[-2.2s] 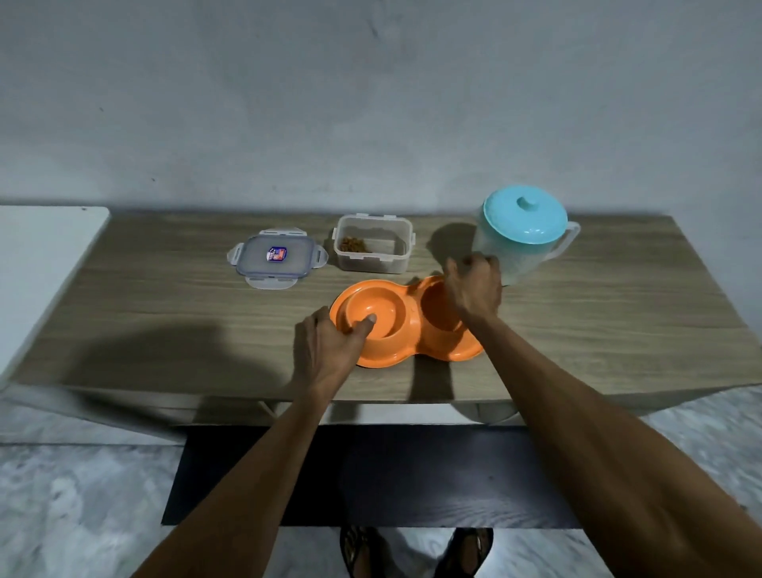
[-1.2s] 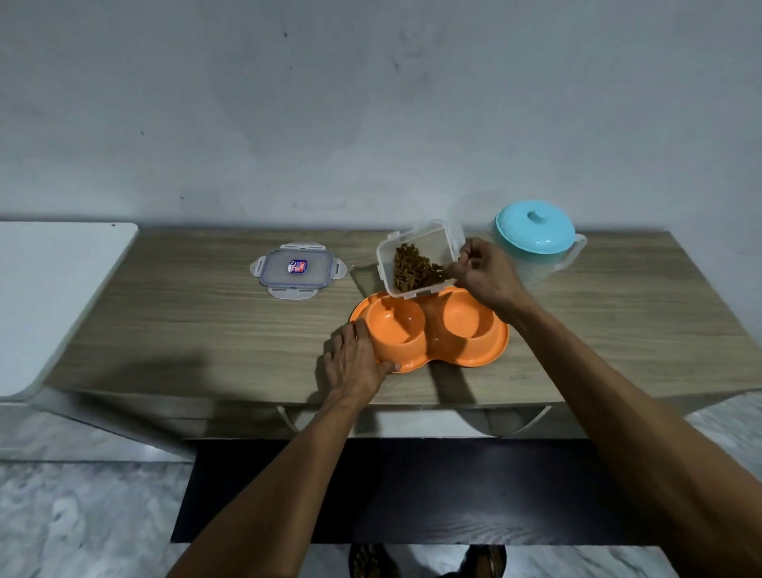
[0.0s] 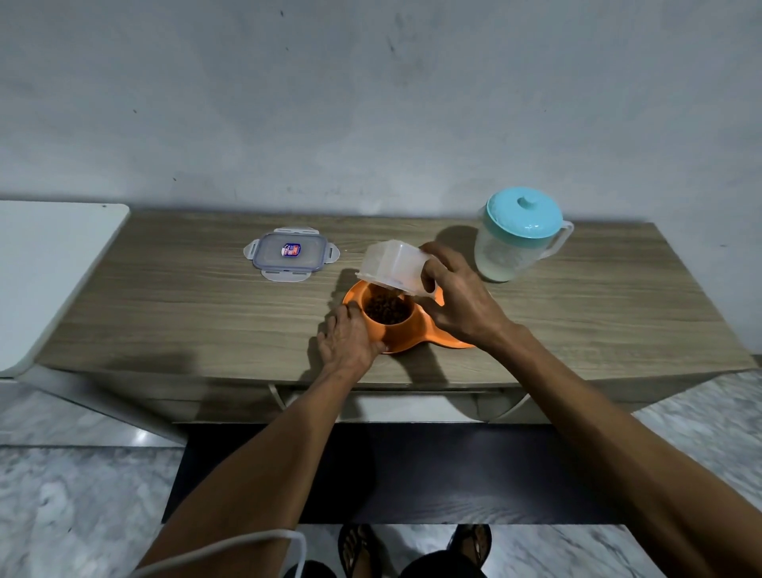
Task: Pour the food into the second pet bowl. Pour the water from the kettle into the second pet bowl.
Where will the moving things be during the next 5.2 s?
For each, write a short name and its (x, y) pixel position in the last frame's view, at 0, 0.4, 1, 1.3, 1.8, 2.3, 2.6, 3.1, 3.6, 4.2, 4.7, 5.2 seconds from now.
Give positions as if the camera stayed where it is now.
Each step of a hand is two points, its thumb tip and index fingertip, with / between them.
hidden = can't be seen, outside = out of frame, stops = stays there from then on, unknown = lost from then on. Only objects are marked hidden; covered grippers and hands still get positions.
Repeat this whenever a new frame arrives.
clear plastic food box: (396, 267) (400, 255) (385, 235) (381, 238) stops
water pitcher with turquoise lid: (518, 234) (518, 234) (518, 234) (518, 234) (518, 234) (518, 234) (520, 231) (517, 238) (526, 251) (517, 253) (521, 252) (522, 250)
left hand: (387, 346)/(354, 302) (390, 346)/(354, 302) (386, 342)/(352, 298) (381, 340)/(352, 297) (409, 334)/(364, 277) (468, 325)/(426, 282) stops
right hand: (418, 300)/(430, 288) (422, 286)/(434, 272) (414, 234)/(420, 235) (411, 237)/(413, 239) (461, 244)/(455, 248) (584, 243)/(575, 250) (577, 209)/(559, 224) (555, 217)/(557, 225) (557, 208)/(567, 226) (538, 204)/(551, 224) (542, 202)/(555, 221) (543, 203)/(559, 217)

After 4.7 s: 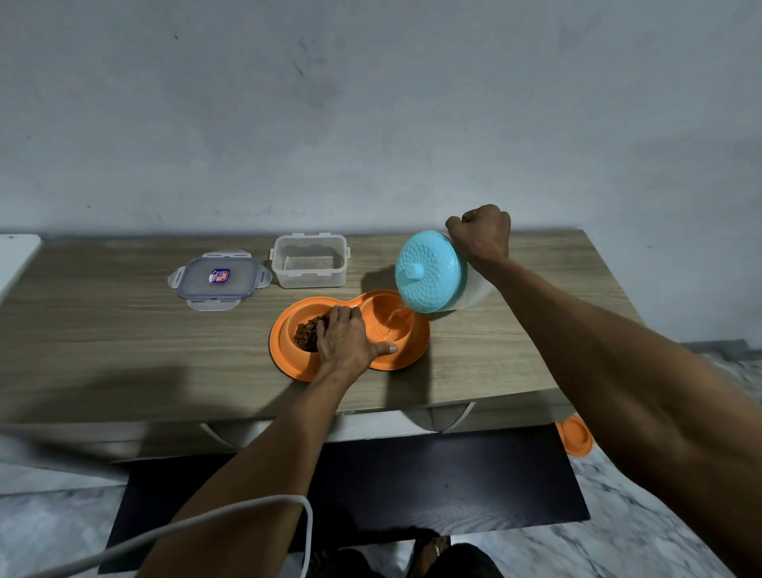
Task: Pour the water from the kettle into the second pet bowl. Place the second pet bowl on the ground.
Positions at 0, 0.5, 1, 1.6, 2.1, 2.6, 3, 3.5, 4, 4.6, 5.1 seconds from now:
orange double pet bowl: (350, 334) (350, 334) (350, 334) (350, 334) (350, 334) (350, 334) (350, 334) (350, 334) (350, 334) (352, 333) (380, 350)
water pitcher with turquoise lid: (441, 273) (441, 271) (442, 269) (444, 269) (444, 269) (446, 272) (445, 264) (449, 251) (447, 254) stops
left hand: (395, 345)/(357, 310) (395, 345)/(357, 310) (395, 346)/(357, 312) (395, 346)/(358, 313) (395, 345)/(358, 311) (396, 346)/(358, 311) (397, 346)/(361, 310) (396, 343)/(360, 306) (396, 340)/(359, 305) (302, 331)/(271, 341) (328, 344)/(309, 355)
right hand: (459, 223)/(470, 242) (460, 223)/(472, 238) (461, 219)/(472, 235) (463, 219)/(474, 233) (461, 220)/(473, 233) (461, 223)/(474, 237) (474, 224)/(485, 237) (478, 236)/(482, 239) (495, 229)/(484, 245) (414, 306)/(427, 320) (442, 341)/(452, 353)

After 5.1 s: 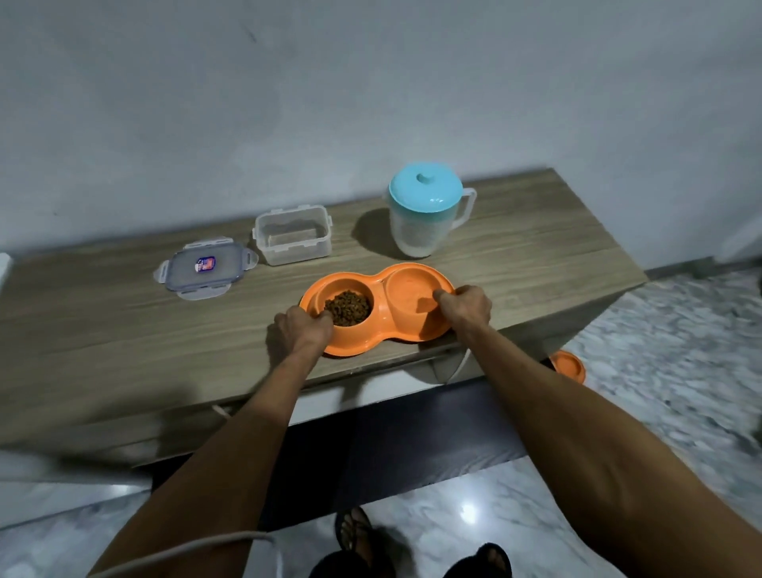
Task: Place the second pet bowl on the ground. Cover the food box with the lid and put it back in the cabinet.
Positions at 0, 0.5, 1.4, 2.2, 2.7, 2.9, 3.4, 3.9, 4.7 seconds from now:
orange double pet bowl: (377, 307) (559, 313) outside (685, 318) (625, 362) (616, 367) stops
left hand: (327, 308)/(310, 323) (512, 311)/(479, 314) outside (674, 315)/(656, 324) (618, 362)/(605, 368) (607, 369)/(601, 372) (609, 367)/(595, 369) (675, 319)/(648, 327) (680, 313)/(622, 326)
right hand: (436, 289)/(447, 300) (650, 308)/(649, 320) outside (744, 308)/(738, 311) (662, 357)/(663, 358) (651, 361)/(654, 360) (651, 360)/(654, 361) (711, 310)/(706, 315) (703, 279)/(683, 286)

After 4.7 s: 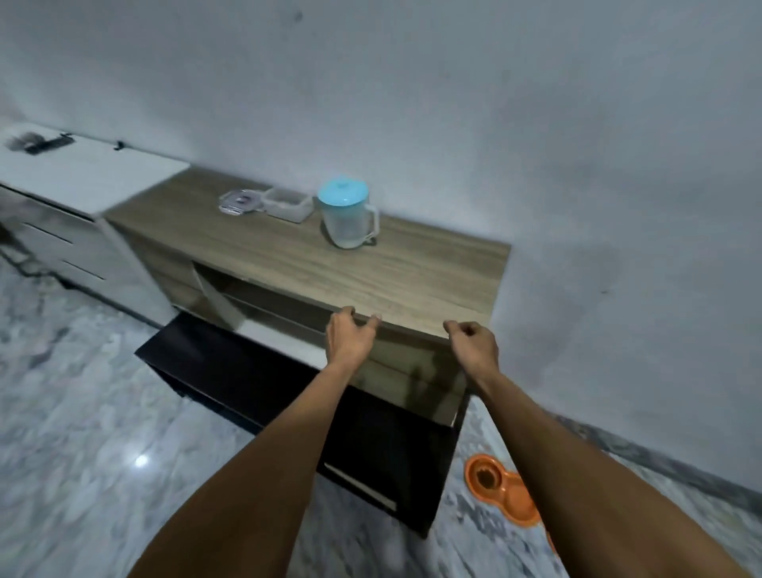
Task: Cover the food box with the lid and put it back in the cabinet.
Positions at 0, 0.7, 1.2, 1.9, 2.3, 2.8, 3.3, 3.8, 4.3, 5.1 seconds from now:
clear snap lid with blue rim and sticker: (240, 201) (240, 201) (240, 201) (243, 200) (248, 200) (254, 164) (293, 194) (295, 199) (289, 194) (288, 196)
left hand: (380, 313)/(353, 309) (253, 220)/(240, 222) (233, 194)/(228, 197) (238, 203)/(237, 192) (240, 203)/(237, 189) (235, 150)/(238, 153) (278, 177)/(281, 181) (281, 183)/(285, 185) (278, 188)/(280, 180) (272, 198)/(277, 192)
right hand: (447, 321)/(448, 330) (295, 221)/(293, 227) (291, 193)/(290, 199) (304, 201)/(309, 206) (305, 201)/(311, 206) (303, 199)/(308, 205) (305, 198)/(298, 201) (303, 199)/(307, 199) (299, 190)/(322, 187) (279, 215)/(293, 182)

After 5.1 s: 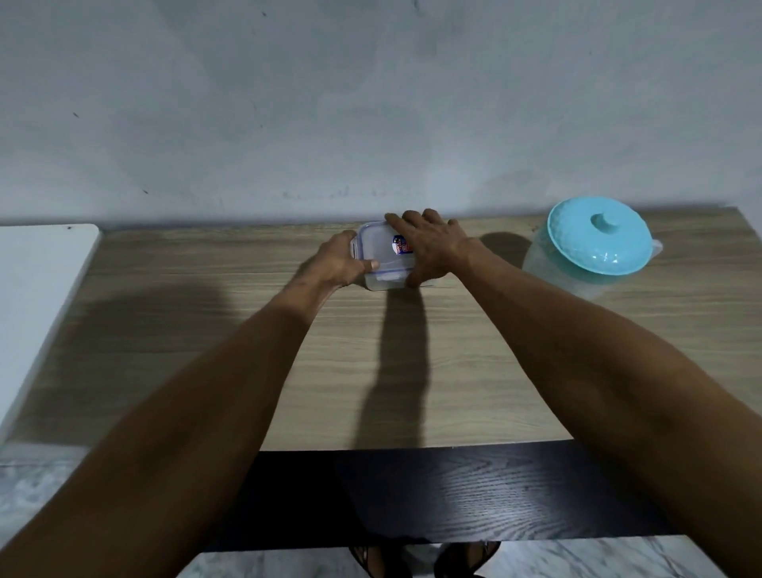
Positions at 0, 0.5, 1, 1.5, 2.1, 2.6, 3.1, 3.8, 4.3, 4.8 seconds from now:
clear plastic food box: (398, 265) (397, 264) (403, 263) (402, 263) (402, 263) (418, 312) (490, 510) (392, 529) (363, 421) (358, 416)
clear snap lid with blue rim and sticker: (398, 245) (397, 246) (403, 246) (402, 246) (403, 246) (420, 298) (494, 501) (391, 526) (360, 410) (354, 406)
left hand: (378, 264)/(362, 241) (380, 263)/(361, 243) (381, 266)/(367, 247) (377, 260)/(351, 250) (373, 261)/(364, 261) (373, 311)/(379, 318) (409, 505)/(418, 508) (348, 531)/(352, 516) (332, 427)/(316, 412) (327, 423)/(324, 415)
right hand: (408, 290)/(391, 215) (407, 291)/(390, 214) (424, 244)/(438, 253) (426, 241)/(438, 254) (425, 239)/(434, 253) (445, 288)/(453, 294) (525, 465)/(521, 455) (418, 502)/(427, 498) (387, 403)/(395, 397) (378, 390)/(384, 391)

